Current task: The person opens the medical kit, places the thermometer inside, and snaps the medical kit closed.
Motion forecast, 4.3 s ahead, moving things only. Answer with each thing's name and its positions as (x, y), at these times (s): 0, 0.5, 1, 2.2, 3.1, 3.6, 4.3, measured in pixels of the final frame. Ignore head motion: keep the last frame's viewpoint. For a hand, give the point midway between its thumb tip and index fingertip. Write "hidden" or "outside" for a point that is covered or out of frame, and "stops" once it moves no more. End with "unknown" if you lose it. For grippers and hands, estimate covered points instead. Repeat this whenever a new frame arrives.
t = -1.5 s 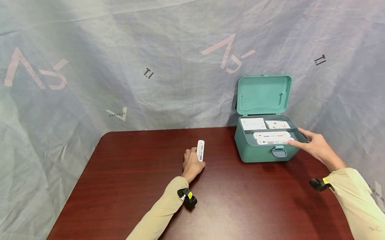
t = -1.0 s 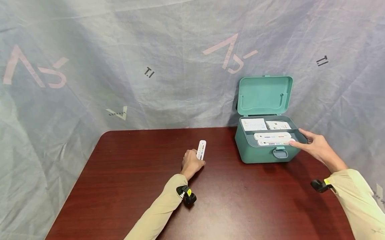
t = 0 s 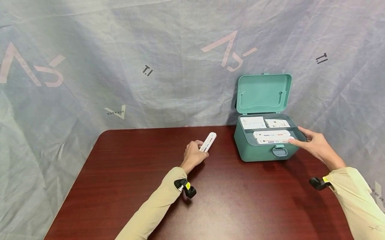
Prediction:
white thermometer case: (208, 143) (213, 140) (216, 139) (226, 138) (230, 135) (236, 133) (248, 131)
left hand: (206, 149) (210, 146) (213, 145) (222, 143) (226, 140) (232, 138) (242, 136)

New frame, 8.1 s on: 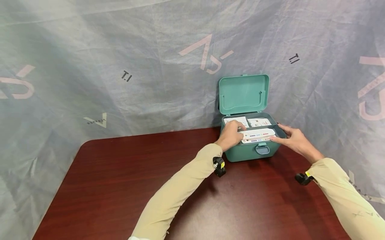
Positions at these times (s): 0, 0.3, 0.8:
left hand: (244, 132) (235, 122) (222, 103)
right hand: (276, 131) (276, 131) (279, 117)

